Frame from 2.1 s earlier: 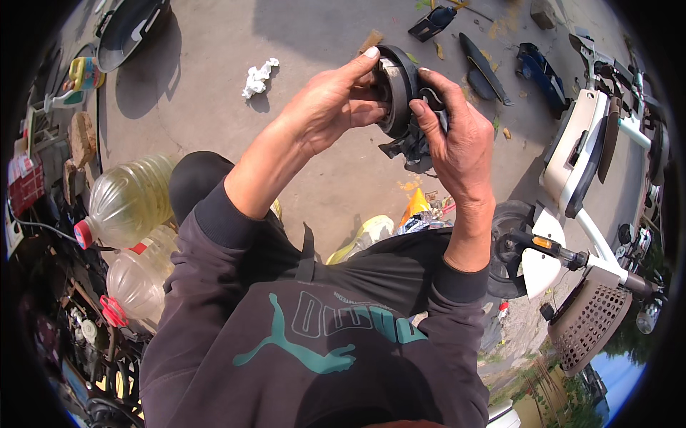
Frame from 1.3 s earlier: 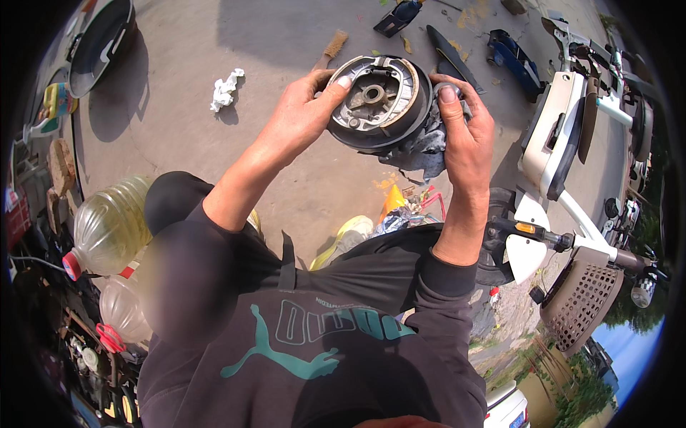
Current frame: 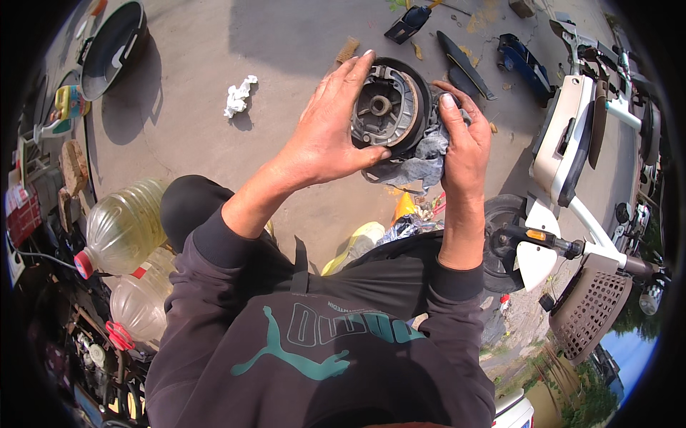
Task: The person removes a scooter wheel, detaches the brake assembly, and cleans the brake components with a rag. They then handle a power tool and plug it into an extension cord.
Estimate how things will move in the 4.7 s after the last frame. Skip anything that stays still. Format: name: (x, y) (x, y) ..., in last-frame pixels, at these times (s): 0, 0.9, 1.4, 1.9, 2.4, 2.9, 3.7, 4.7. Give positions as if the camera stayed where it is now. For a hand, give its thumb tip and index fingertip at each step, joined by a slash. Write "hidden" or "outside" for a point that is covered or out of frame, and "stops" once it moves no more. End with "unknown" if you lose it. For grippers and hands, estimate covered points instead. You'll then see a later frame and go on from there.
black drum brake backing plate: (392, 109) (404, 93) (362, 121) (359, 124) (351, 106) (339, 101) (322, 114) (348, 73)
ring of metal brake shoes: (384, 107) (415, 98) (352, 146) hidden hidden hidden hidden (348, 79)
grey rag: (420, 160) (445, 160) (424, 171) (419, 169) (393, 157) (387, 157) (347, 190) (343, 177)
left hand: (380, 147)/(363, 53) (370, 141)/(337, 22) (330, 121)/(342, 95) (316, 111)/(335, 91) (313, 98)/(312, 92) (303, 95)/(302, 88) (294, 109)/(295, 107) (339, 88)/(328, 49)
right hand: (442, 95)/(431, 84) (482, 90)/(454, 69) (422, 117)/(412, 108) (382, 174)/(401, 104) (373, 127)/(396, 98) (363, 118)/(394, 104) (329, 165)/(359, 146) (378, 84)/(407, 52)

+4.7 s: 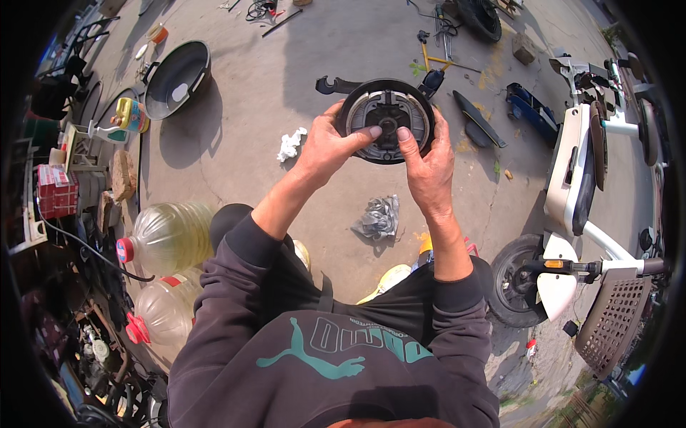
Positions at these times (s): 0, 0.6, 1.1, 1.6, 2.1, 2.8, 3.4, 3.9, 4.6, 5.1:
ring of metal brake shoes: (386, 125) (394, 127) (396, 125) (391, 117) (397, 126) (399, 132) (397, 134) (397, 136) (397, 136) (416, 141)
left hand: (380, 130)/(372, 104) (350, 100)/(379, 117) (348, 99)/(381, 111) (350, 99)/(379, 103) (367, 112)/(384, 117) (376, 116)/(386, 115) (377, 119)/(384, 118) (377, 119)/(384, 121) (365, 111)/(379, 120) (360, 108)/(374, 124)
right hand: (406, 127)/(425, 105) (417, 125)/(434, 105) (421, 125)/(432, 101) (389, 142)/(410, 114) (368, 153)/(390, 136) (367, 153)/(426, 112) (374, 155)/(415, 114) (375, 157)/(415, 116) (388, 154)/(412, 118) (408, 144)/(427, 128)

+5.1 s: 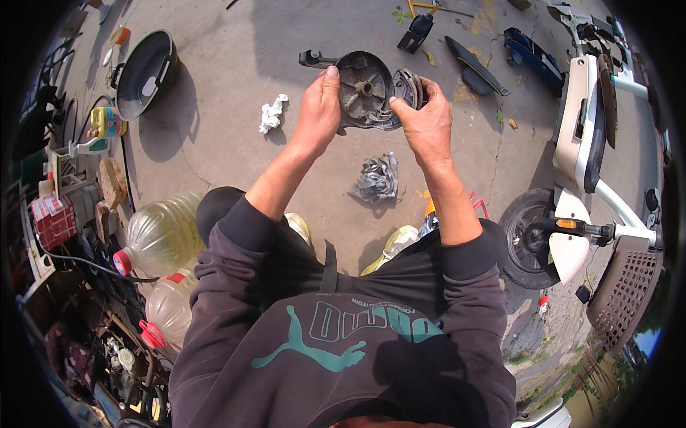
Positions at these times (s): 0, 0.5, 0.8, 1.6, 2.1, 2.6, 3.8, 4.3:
black drum brake backing plate: (363, 89) (347, 142) (346, 157) (355, 164) stops
ring of metal brake shoes: (405, 94) (469, 99) (445, 101) (385, 98) (377, 101) (378, 109) stops
left hand: (333, 65)/(353, 80) (323, 131)/(338, 139) (329, 147)/(329, 152) (391, 115)/(372, 86) (355, 92)/(357, 83) (362, 87)/(364, 88) stops
right hand: (396, 98)/(417, 79) (470, 83)/(471, 79) (462, 80)/(451, 63) (389, 94)/(392, 80) (394, 84)/(399, 73) (390, 91)/(401, 78) (395, 85)/(384, 76) (391, 87)/(383, 78)

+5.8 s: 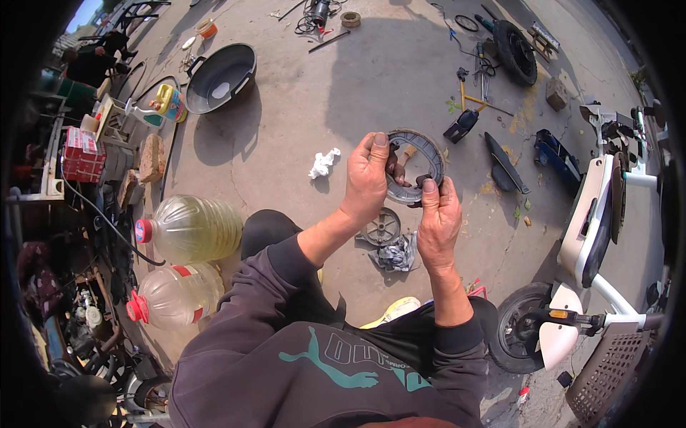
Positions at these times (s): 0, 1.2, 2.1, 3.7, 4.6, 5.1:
ring of metal brake shoes: (411, 167) (433, 177) (428, 186) hidden (136, 134) (165, 93)
left hand: (381, 133)/(393, 152) (394, 164)/(418, 168) (411, 159)/(436, 171) (99, 317)/(130, 350) (120, 113)/(142, 138) (154, 75)/(173, 83)
right hand: (429, 180)/(422, 187) (449, 183)/(449, 167) (436, 187)/(416, 192) outside (574, 155)/(566, 173) outside

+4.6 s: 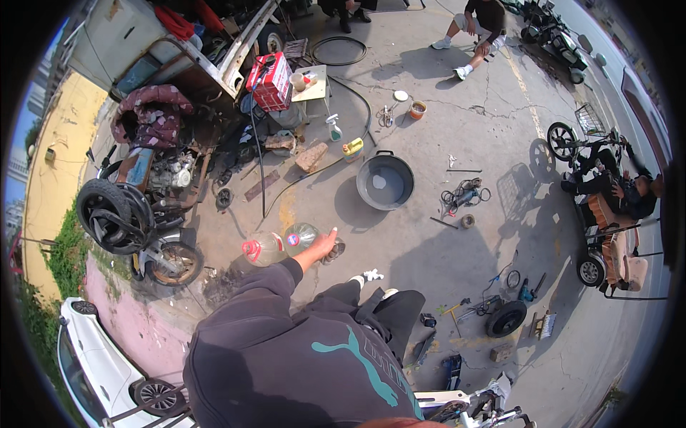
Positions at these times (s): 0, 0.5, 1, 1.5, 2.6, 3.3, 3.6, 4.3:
ring of metal brake shoes: (333, 249) (353, 247) (377, 213) (405, 97) hidden (357, 19) (360, 8) (338, 21)
left hand: (333, 227)/(333, 247) (357, 222)/(359, 236) (379, 196)/(382, 214) (394, 87)/(403, 102) (419, 77)/(431, 84) (354, 17)/(362, 22) (355, 6)/(364, 11) (334, 21)/(344, 19)
right hand: (408, 367)/(404, 367) (495, 292)/(492, 295) (502, 260)/(498, 264) (529, 176)/(526, 182) (437, 33)/(438, 37) (446, 12)/(448, 16) (414, 3)/(416, 6) outside

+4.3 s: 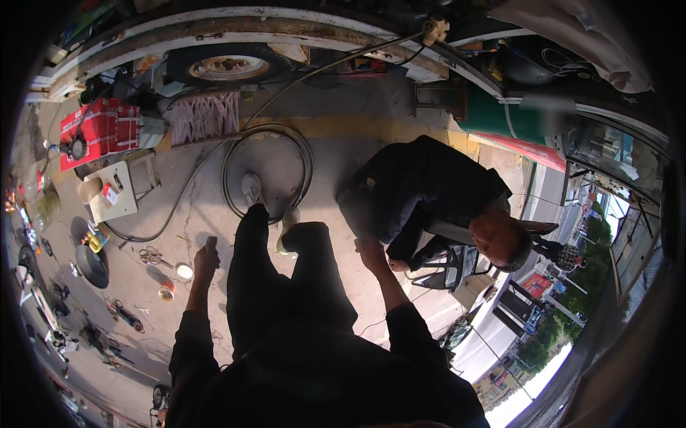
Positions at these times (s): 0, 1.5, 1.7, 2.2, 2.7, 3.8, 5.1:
ring of metal brake shoes: (211, 246) (398, 51) (340, 97) (281, 170) (285, 190) (275, 192) (235, 282)
yellow extension cord socket: (434, 31) (419, 61) (367, 101) (301, 161) (301, 177) (291, 177) (208, 172)
black and red power tool: hidden hidden hidden hidden (365, 37) (377, 63) (300, 190)
left hand: (211, 238)/(218, 258) (418, 71)/(401, 59) (364, 107)/(348, 95) (300, 175)/(288, 167) (300, 191)/(290, 187) (291, 193)/(279, 186) (244, 284)/(238, 287)
right hand: (356, 239)/(358, 235) (469, 61)/(466, 55) (475, 59)/(470, 57) (370, 80)/(386, 68) (343, 43)/(348, 34) (375, 74)/(385, 67) (324, 218)/(327, 211)

